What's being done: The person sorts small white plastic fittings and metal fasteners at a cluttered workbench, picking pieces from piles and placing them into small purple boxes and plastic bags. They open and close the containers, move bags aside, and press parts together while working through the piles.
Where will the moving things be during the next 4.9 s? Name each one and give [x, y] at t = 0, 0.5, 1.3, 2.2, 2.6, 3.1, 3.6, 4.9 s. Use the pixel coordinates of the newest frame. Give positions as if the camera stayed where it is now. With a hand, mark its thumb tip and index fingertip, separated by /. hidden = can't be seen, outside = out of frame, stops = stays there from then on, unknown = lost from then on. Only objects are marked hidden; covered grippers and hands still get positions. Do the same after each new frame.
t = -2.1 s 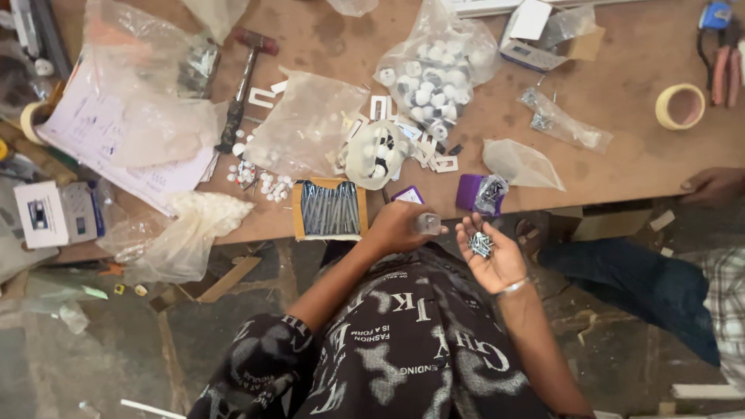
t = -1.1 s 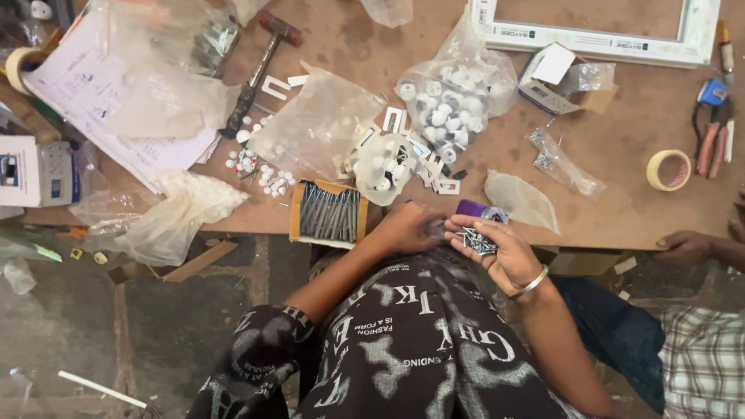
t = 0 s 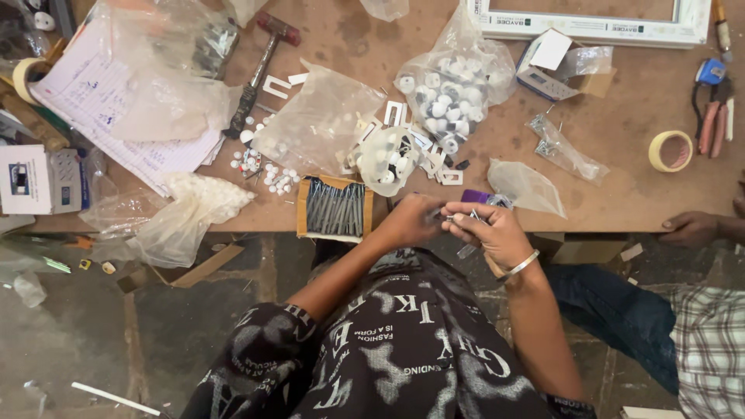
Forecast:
handful of small silver screws: [467, 219] [465, 215] [515, 204] [483, 221] [473, 224] [469, 222] [472, 232] [481, 248]
narrow clear plastic pouch: [438, 219] [446, 217] [444, 203] [437, 207] [437, 210] [436, 216] [433, 221] [443, 211]
left hand: [447, 228]/[447, 212] [458, 226]/[454, 210] [461, 207]/[462, 193] [450, 210]/[447, 198] [441, 213]/[445, 199] [447, 221]/[457, 197] [438, 230]/[454, 201] [463, 219]/[455, 201]
right hand: [462, 216]/[451, 208] [468, 213]/[458, 203] [529, 197]/[537, 205] [455, 207]/[457, 206] [443, 212]/[444, 209] [446, 212]/[447, 214] [438, 232]/[444, 232] [491, 228]/[482, 222]

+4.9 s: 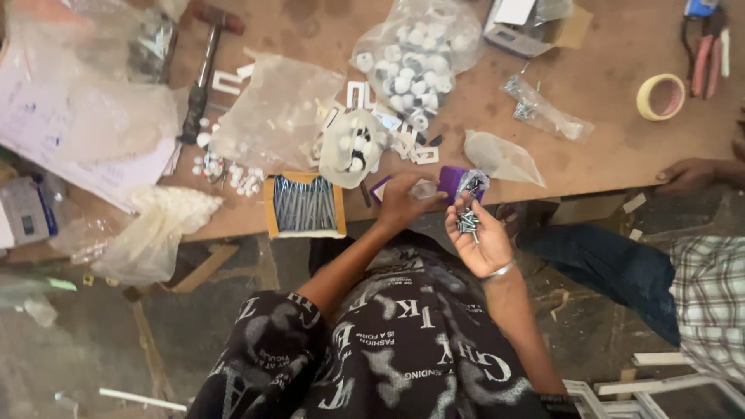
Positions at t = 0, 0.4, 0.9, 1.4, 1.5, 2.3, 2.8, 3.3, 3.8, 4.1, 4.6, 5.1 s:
handful of small silver screws: [468, 222] [472, 203] [475, 194] [478, 184] [477, 183] [475, 181] [474, 180] [475, 182] [474, 182] [478, 182] stops
narrow clear plastic pouch: [424, 190] [438, 194] [442, 188] [446, 188] [445, 189] [447, 185] [447, 185] [447, 185] [445, 184] [446, 183] [440, 180] [435, 178]
left hand: [445, 196]/[435, 178] [447, 199]/[447, 181] [456, 195]/[452, 173] [462, 198]/[457, 173] [463, 199]/[458, 173] [456, 193]/[455, 172] [456, 193]/[451, 174] [458, 193]/[453, 171] [453, 190]/[449, 175] [455, 188]/[451, 175] [456, 180]/[452, 170] [450, 177]/[445, 165]
right hand: [477, 201]/[466, 196] [471, 197]/[457, 186] [476, 182]/[462, 178] [459, 190]/[456, 183] [459, 188]/[457, 181] [457, 180]/[455, 176] [458, 181]/[454, 174] [459, 182]/[455, 175] [455, 185]/[451, 175] [456, 180]/[451, 173] [477, 166]/[470, 162] [458, 170]/[453, 168]

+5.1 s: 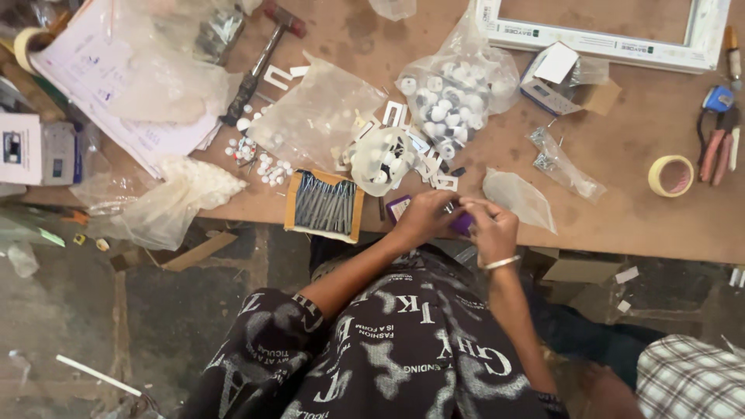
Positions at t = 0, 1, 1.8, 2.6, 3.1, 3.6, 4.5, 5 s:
handful of small silver screws: [490, 224] [486, 229] [472, 234] [456, 215] [453, 207] [454, 212] [449, 212] [446, 210]
left hand: [463, 210]/[460, 198] [450, 225]/[455, 196] [456, 228]/[458, 207] [451, 220]/[459, 204] [457, 216]/[461, 201] [450, 220]/[458, 199] [440, 212]/[453, 193] [449, 216]/[450, 201]
right hand: [472, 205]/[467, 203] [466, 210]/[468, 208] [469, 215]/[459, 217] [445, 218]/[450, 205] [457, 204]/[456, 195] [445, 215]/[449, 198] [450, 215]/[447, 194] [453, 215]/[448, 195]

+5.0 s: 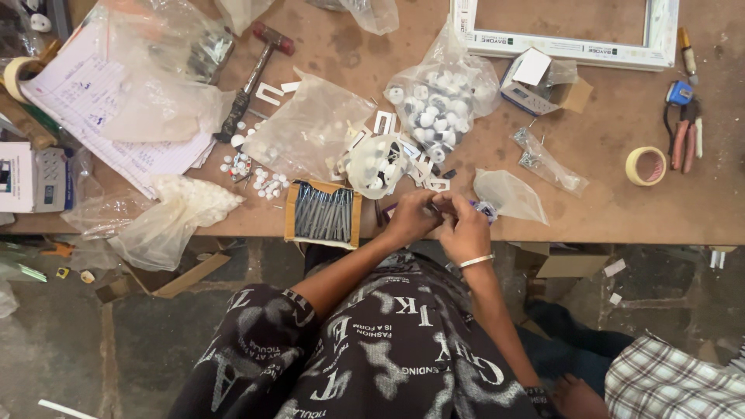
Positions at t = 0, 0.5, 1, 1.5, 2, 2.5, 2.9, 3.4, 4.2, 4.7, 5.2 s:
handful of small silver screws: [440, 211] [426, 214] [422, 212] hidden hidden hidden hidden hidden hidden hidden hidden
narrow clear plastic pouch: [433, 211] [421, 217] [421, 215] [419, 212] [412, 210] [405, 208] [405, 208] [411, 207] [428, 208] stops
left hand: [443, 217]/[443, 202] [431, 218]/[437, 207] [427, 216]/[433, 205] [435, 186]/[433, 194] [413, 159]/[417, 181] [367, 160]/[374, 177] [417, 252]/[419, 234] [407, 228]/[403, 189] [436, 216]/[436, 194] [420, 219]/[422, 194] [438, 195]/[447, 213]
right hand: [448, 215]/[441, 196] [431, 214]/[441, 204] [427, 216]/[437, 205] [423, 215]/[429, 195] [424, 222]/[435, 201] [421, 217]/[424, 210] [426, 233]/[411, 233] [441, 245]/[438, 240] [435, 211]/[433, 196] [437, 214]/[445, 208] [457, 214]/[441, 199]

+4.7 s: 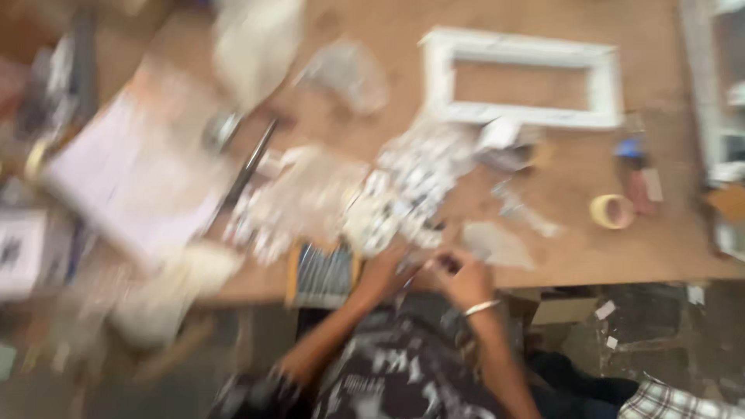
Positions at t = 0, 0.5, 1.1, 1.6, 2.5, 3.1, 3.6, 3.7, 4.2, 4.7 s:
handful of small silver screws: hidden hidden hidden [425, 298] [423, 272] hidden hidden hidden hidden hidden
narrow clear plastic pouch: [421, 263] [424, 265] [406, 260] [467, 288] [454, 282] [486, 278] [431, 289] [439, 282] [463, 276] [507, 291]
left hand: [414, 271]/[414, 247] [430, 248]/[441, 265] [396, 231]/[416, 234] [433, 309]/[437, 303] [442, 278]/[431, 277] [452, 293]/[432, 310] [419, 292]/[429, 278] [433, 281]/[442, 269] [460, 289]/[459, 271] [490, 314]/[495, 297]
right hand: [430, 266]/[437, 259] [448, 265]/[432, 251] [399, 299]/[395, 301] [456, 287]/[446, 283] [477, 289]/[472, 274] [493, 267]/[509, 249] [441, 288]/[441, 311] [444, 284]/[448, 307] [482, 263]/[476, 283] [521, 265]/[507, 272]

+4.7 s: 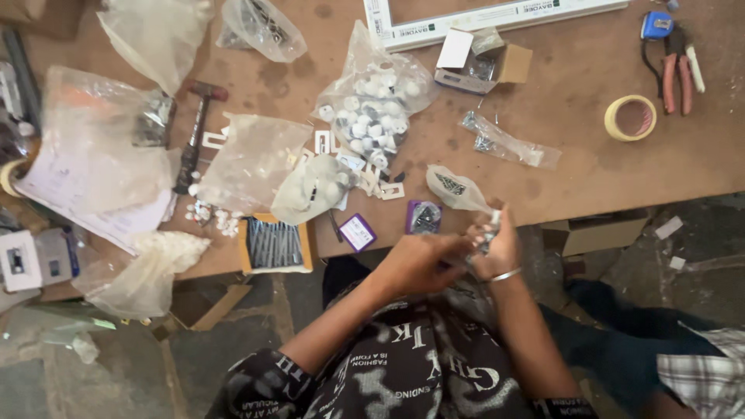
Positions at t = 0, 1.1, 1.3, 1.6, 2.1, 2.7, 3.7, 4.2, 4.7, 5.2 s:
small translucent bag of dark screws: [455, 190] [455, 173] [459, 174] [450, 179] [461, 189] [452, 176] [454, 191] stops
small bag of white and black rollers: [312, 189] [312, 189] [312, 189] [312, 189] [312, 189] [312, 189] [312, 189] [332, 172] [282, 228] [272, 238]
left hand: [456, 264]/[462, 246] [455, 213]/[459, 208] [450, 207]/[453, 204] [442, 214]/[442, 210] [410, 219]/[412, 209] [428, 234]/[432, 214] [266, 249]/[253, 229] [327, 166]/[323, 166] [264, 202]/[271, 204] [278, 255]/[279, 260]
right hand: [511, 202]/[494, 212] [461, 187]/[464, 183] [474, 185]/[473, 173] [448, 199]/[452, 194] [471, 215]/[477, 176] [446, 220]/[458, 176] [393, 190]/[411, 150] [362, 169]/[365, 168] [331, 208]/[325, 215] [338, 255]/[336, 250]

